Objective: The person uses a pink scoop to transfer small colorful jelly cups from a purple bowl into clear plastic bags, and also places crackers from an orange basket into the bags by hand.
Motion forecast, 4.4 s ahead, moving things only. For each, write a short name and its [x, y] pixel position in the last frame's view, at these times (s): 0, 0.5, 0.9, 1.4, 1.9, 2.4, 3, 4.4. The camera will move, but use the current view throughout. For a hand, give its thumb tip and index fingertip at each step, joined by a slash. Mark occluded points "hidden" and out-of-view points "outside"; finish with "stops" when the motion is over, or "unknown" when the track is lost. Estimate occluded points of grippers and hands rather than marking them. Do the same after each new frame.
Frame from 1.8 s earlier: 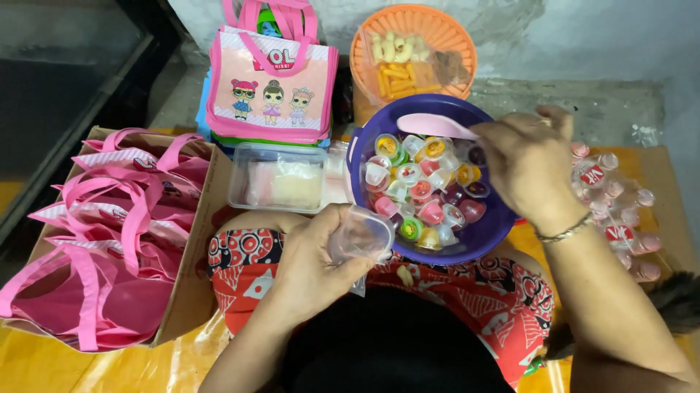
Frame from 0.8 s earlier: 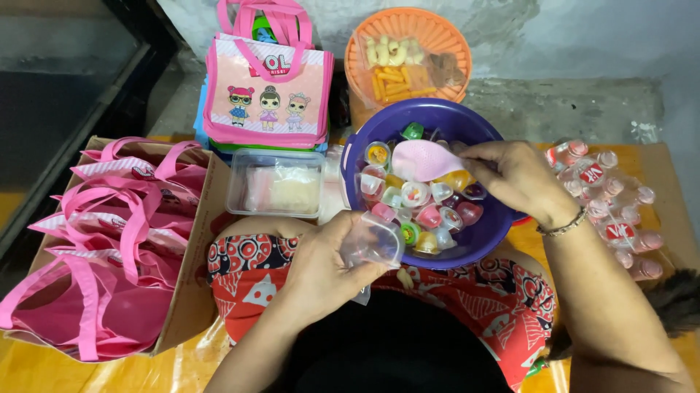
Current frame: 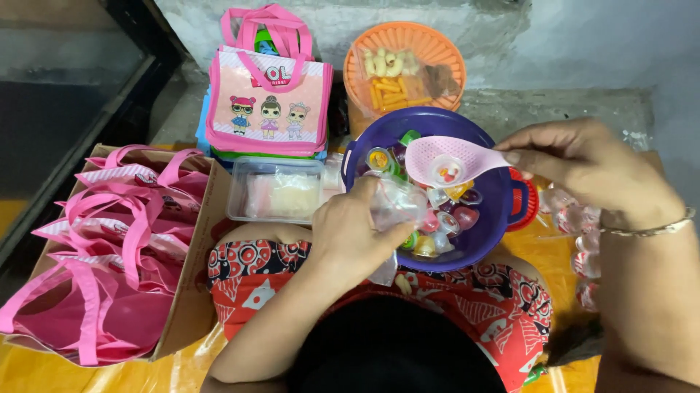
pink plastic scoop: [462, 160] [474, 179] [485, 130] [450, 182] [521, 136] [509, 164] [495, 160] [435, 200]
clear plastic zip bag: [396, 213] [414, 208] [430, 184] [436, 229] [463, 196] [461, 197] [450, 204] [452, 185]
clear jelly cup with fruit lid: [447, 170] [434, 197] hidden hidden hidden hidden hidden hidden
left hand: [414, 222]/[378, 191] [449, 223]/[422, 181] [446, 206]/[420, 176] [476, 227]/[458, 166] [451, 251]/[450, 205] [451, 242]/[459, 217] [440, 250]/[445, 217] [436, 259]/[435, 192]
right hand: [510, 163]/[494, 150] [521, 172]/[499, 168] [547, 144]/[527, 129] [464, 193]/[460, 173] [497, 163]/[504, 154] [494, 179]/[496, 165] [489, 183]/[493, 173] [490, 193]/[484, 194]

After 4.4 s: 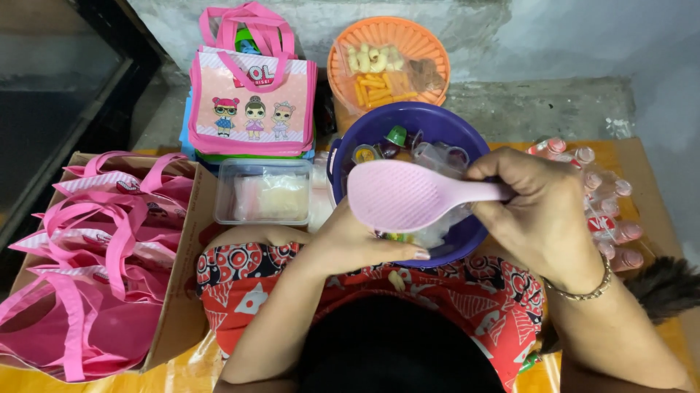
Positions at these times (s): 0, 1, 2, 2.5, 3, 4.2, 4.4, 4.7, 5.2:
pink plastic scoop: [421, 195] [460, 192] [428, 188] [419, 198] [461, 201] [494, 190] [519, 153] [489, 144] [490, 95]
clear plastic zip bag: [437, 180] [317, 212] [339, 230] [340, 229] [344, 228] [407, 208] [418, 182] [418, 174] [418, 156]
pink jelly cup: hidden [409, 212] [409, 212] [409, 212] hidden [457, 200] [470, 167] [442, 166] [428, 172]
left hand: [424, 255]/[421, 187] [358, 237]/[328, 187] [366, 255]/[352, 209] [360, 250]/[353, 207] [371, 253]/[357, 205] [416, 237]/[395, 191] [437, 215]/[406, 164] [436, 199]/[414, 154] [442, 178]/[411, 149]
right hand: [475, 187]/[470, 188] [493, 200]/[493, 195] [459, 188]/[452, 181] [459, 199]/[458, 204] [490, 196]/[479, 189] [547, 185]/[531, 166] [572, 145]/[558, 127] [538, 133]/[526, 123] [516, 141]/[538, 83]

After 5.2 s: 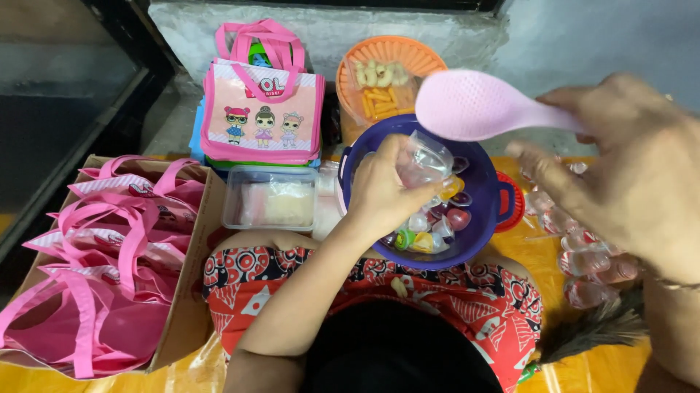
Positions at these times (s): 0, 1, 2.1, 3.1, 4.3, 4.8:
pink plastic scoop: [492, 108] [449, 145] [402, 208] [400, 201] [409, 202] [408, 191]
clear plastic zip bag: [423, 164] [425, 192] [426, 168] [425, 162] [427, 169] [404, 162]
pink jelly cup: [439, 172] [415, 183] hidden hidden hidden hidden
left hand: [446, 185]/[416, 157] [426, 211]/[423, 192] [409, 190]/[405, 160] [389, 162]/[411, 177] [408, 213]/[400, 162] [367, 211]/[368, 171]
right hand: [516, 149]/[536, 98] [482, 154]/[483, 157] [456, 197]/[438, 175] [457, 206]/[459, 180] [444, 216]/[434, 196] [446, 205]/[440, 182]

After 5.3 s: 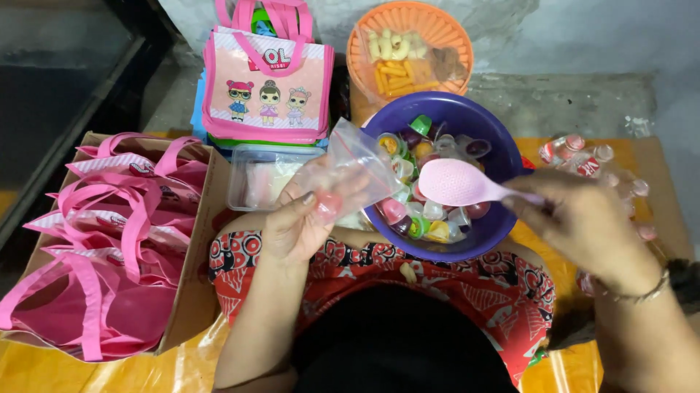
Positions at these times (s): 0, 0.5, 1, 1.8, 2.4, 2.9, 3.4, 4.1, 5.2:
pink plastic scoop: [470, 186] [451, 200] [451, 212] [438, 230] [465, 222] [455, 241] [442, 208] [427, 227] [464, 191]
clear plastic zip bag: [348, 175] [348, 186] [346, 184] [342, 190] [330, 195] [334, 202] [335, 201] [332, 205] [374, 206]
pink jelly cup: [327, 204] [327, 213] [323, 211] [319, 218] [310, 221] [314, 227] [315, 227] [311, 230] [345, 233]
left hand: [316, 201]/[328, 162] [312, 203]/[327, 170] [308, 203]/[323, 169] [302, 205]/[319, 179] [289, 208]/[307, 189] [295, 213]/[314, 186] [296, 211]/[315, 186] [293, 217]/[310, 192] [338, 214]/[349, 189]
right hand: [509, 206]/[502, 189] [496, 219]/[484, 201] [490, 233]/[497, 230] [481, 256]/[475, 243] [504, 253]/[508, 247] [498, 269]/[499, 271] [474, 231]/[475, 222] [460, 240]/[467, 253] [510, 209]/[501, 195]

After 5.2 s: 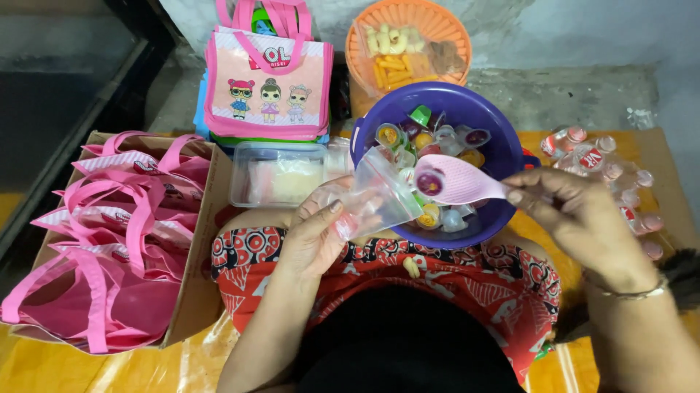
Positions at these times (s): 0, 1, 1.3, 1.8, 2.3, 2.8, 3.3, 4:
pink plastic scoop: [465, 182] [476, 193] [490, 167] [518, 140] [463, 150] [464, 120] [423, 141] [513, 143]
clear plastic zip bag: [375, 199] [405, 209] [411, 202] [439, 178] [445, 199] [426, 175] [377, 186] [343, 163]
pink jelly cup: [347, 226] [377, 237] [381, 229] [406, 202] [400, 200] [394, 198] [388, 196] [330, 199]
dark purple jelly cup: [429, 182] [462, 196] [441, 156] hidden hidden hidden hidden hidden
left hand: [340, 207]/[350, 183] [386, 217]/[390, 188] [384, 211]/[388, 180] [421, 183]/[410, 153] [433, 213]/[420, 166] [423, 196]/[411, 160] [392, 186]/[388, 155] [314, 189]/[325, 166]
right hand: [511, 199]/[502, 185] [533, 183]/[511, 176] [544, 156]/[529, 147] [580, 148]/[574, 135] [482, 173]/[474, 170] [474, 150]/[470, 148] [459, 152]/[434, 121] [550, 169]/[555, 153]

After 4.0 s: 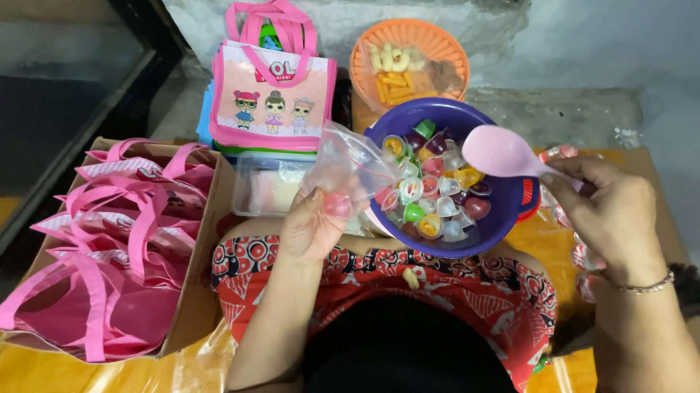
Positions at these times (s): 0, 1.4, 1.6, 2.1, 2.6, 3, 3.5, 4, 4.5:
pink plastic scoop: [512, 155] [483, 152] [460, 132] [426, 154] [431, 160] [457, 145] [438, 183] [424, 195] [457, 199]
clear plastic zip bag: [350, 169] [380, 190] [373, 193] [383, 181] [372, 180] [369, 180] [369, 183] [381, 177] [388, 180]
pink jelly cup: [337, 204] [362, 220] [357, 222] [366, 212] [357, 212] [347, 212] [354, 216] [363, 209] [368, 213]
dark purple jelly cup: hidden hidden hidden hidden hidden [410, 198] [409, 200] [409, 201] [437, 201]
left hand: [322, 194]/[332, 172] [350, 203]/[373, 170] [342, 206]/[368, 174] [356, 189]/[375, 171] [348, 193]/[360, 172] [337, 198]/[350, 170] [343, 201]/[356, 174] [355, 195]/[360, 176] [360, 199]/[365, 170]
right hand: [548, 180]/[552, 165] [517, 155]/[517, 155] [494, 140]/[494, 137] [456, 155]/[448, 147] [467, 161]/[459, 160] [493, 154]/[491, 149] [480, 192]/[474, 185] [452, 197]/[445, 191] [502, 203]/[488, 194]

